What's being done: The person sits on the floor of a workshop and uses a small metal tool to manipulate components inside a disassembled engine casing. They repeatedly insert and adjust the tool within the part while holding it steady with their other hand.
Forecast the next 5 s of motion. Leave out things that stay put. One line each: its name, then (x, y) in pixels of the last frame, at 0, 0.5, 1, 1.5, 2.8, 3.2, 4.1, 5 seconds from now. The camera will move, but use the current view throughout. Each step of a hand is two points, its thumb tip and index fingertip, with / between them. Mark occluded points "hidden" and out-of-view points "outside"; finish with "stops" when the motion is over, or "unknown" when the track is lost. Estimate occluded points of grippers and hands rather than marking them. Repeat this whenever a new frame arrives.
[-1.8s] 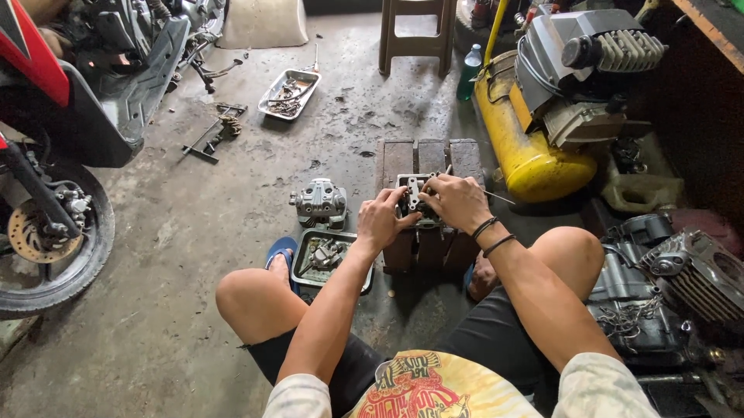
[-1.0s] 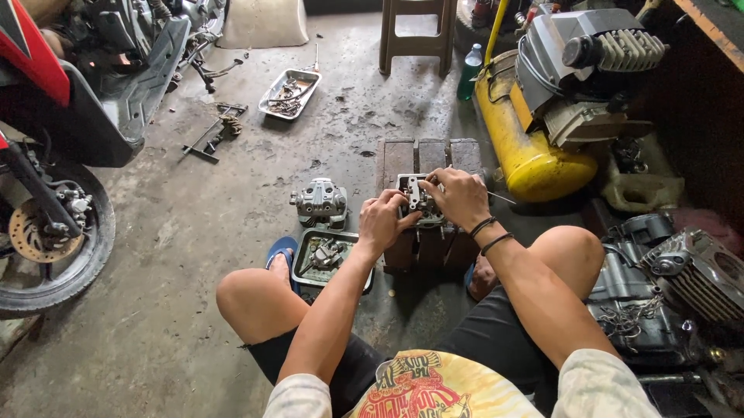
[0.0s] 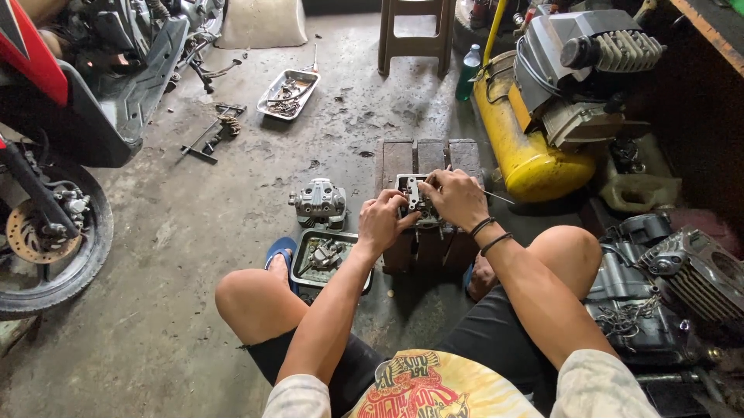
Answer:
left hand: (420, 215)/(405, 207) (420, 215)/(405, 208) (421, 215)/(404, 195) (421, 214)/(405, 192) (418, 210)/(401, 209) (421, 213)/(405, 188) stops

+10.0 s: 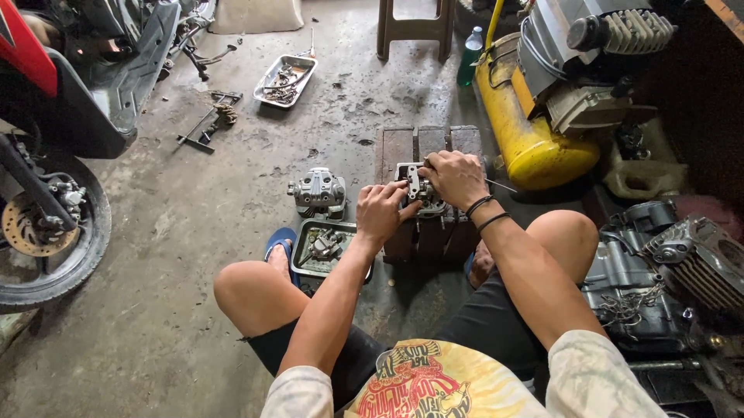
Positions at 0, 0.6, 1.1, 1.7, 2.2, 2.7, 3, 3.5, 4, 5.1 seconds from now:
left hand: (422, 202)/(409, 188) (420, 199)/(407, 193) (402, 188)/(403, 178) (406, 193)/(407, 185) (406, 187)/(407, 181) (408, 193)/(408, 179) stops

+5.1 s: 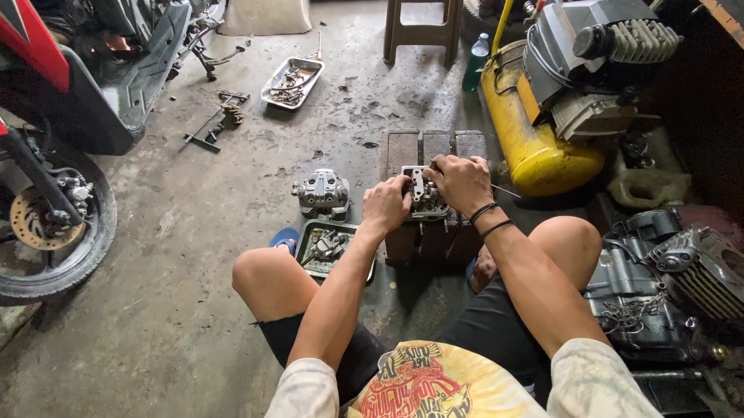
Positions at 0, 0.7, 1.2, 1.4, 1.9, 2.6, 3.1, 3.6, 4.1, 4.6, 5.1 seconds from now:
small thin metal tool: hidden hidden (454, 147) (458, 148) (458, 149) (457, 147) (457, 147) (457, 147) (449, 162) (451, 152) (450, 151)
left hand: (409, 195)/(410, 181) (414, 193)/(411, 191) (410, 196)/(411, 183) (403, 192)/(403, 191) (407, 198)/(408, 185) (409, 201)/(409, 184) (401, 193)/(403, 184) (399, 191)/(400, 181) (412, 187)/(414, 181) (433, 204)/(410, 178) (449, 202)/(413, 185)
right hand: (426, 170)/(437, 170) (427, 170)/(436, 170) (440, 152)/(447, 153) (445, 149)/(451, 151) (448, 148)/(450, 149) (453, 151)/(445, 144) (454, 150)/(446, 145) (455, 153)/(448, 147) (444, 171)/(445, 160) (440, 151)/(448, 146) (448, 143)/(452, 143)

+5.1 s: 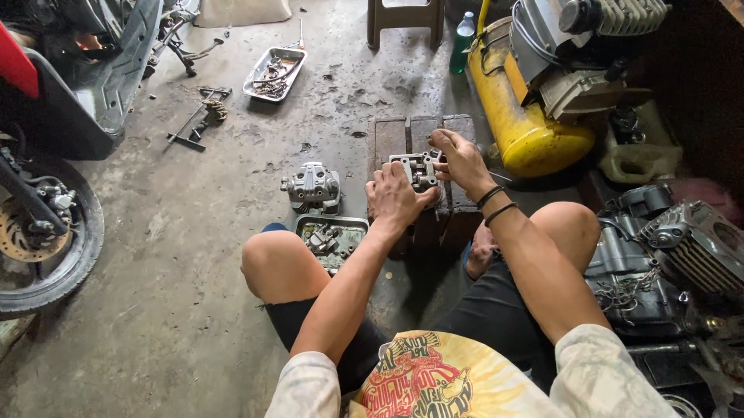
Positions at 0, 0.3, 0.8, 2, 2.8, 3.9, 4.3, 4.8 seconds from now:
open silver engine cylinder head: (414, 176) (414, 175) (415, 174) (400, 162) stops
small thin metal tool: (436, 138) (443, 132) (457, 121) (425, 173) (429, 173) (424, 172) (430, 158) (424, 159)
left hand: (437, 190)/(400, 175) (439, 174)/(401, 169) (431, 188)/(399, 167) (401, 195)/(406, 155) (399, 195)/(406, 157) (399, 193)/(404, 155) stops
right hand: (433, 130)/(438, 130) (441, 123)/(439, 129) (448, 120)/(455, 113) (423, 178)/(424, 171) (431, 175)/(433, 172) (422, 174)/(425, 173) (430, 165)/(437, 165) (424, 167)/(429, 167)

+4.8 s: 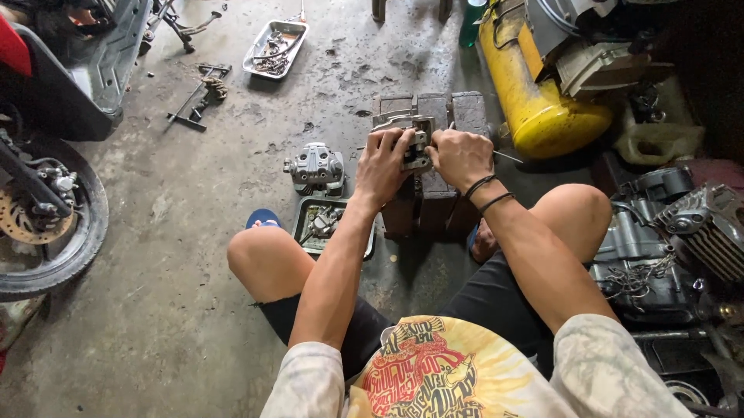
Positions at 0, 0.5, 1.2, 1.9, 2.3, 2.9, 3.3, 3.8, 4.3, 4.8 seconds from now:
open silver engine cylinder head: (405, 142) (405, 142) (407, 142) (405, 140) (406, 142) (407, 142) (409, 142) (406, 142) (408, 143) (414, 156)
small thin metal tool: (432, 139) (440, 137) (434, 144) (432, 144) (449, 141) (439, 143) (438, 150) (469, 123) (475, 122) (490, 113)
left hand: (406, 172)/(410, 130) (406, 172)/(410, 129) (408, 172)/(411, 130) (407, 173)/(412, 130) (408, 172)/(410, 131) (407, 171)/(410, 130) (406, 171)/(409, 131) (407, 172)/(410, 132) (408, 179)/(414, 142) (416, 185)/(415, 139)
right hand: (433, 148)/(438, 148) (443, 148)/(448, 147) (438, 151)/(440, 149) (433, 148)/(437, 146) (450, 145)/(455, 136) (439, 145)/(443, 145) (448, 151)/(450, 149) (467, 123)/(472, 121) (469, 121)/(475, 116) (480, 111)/(487, 107)

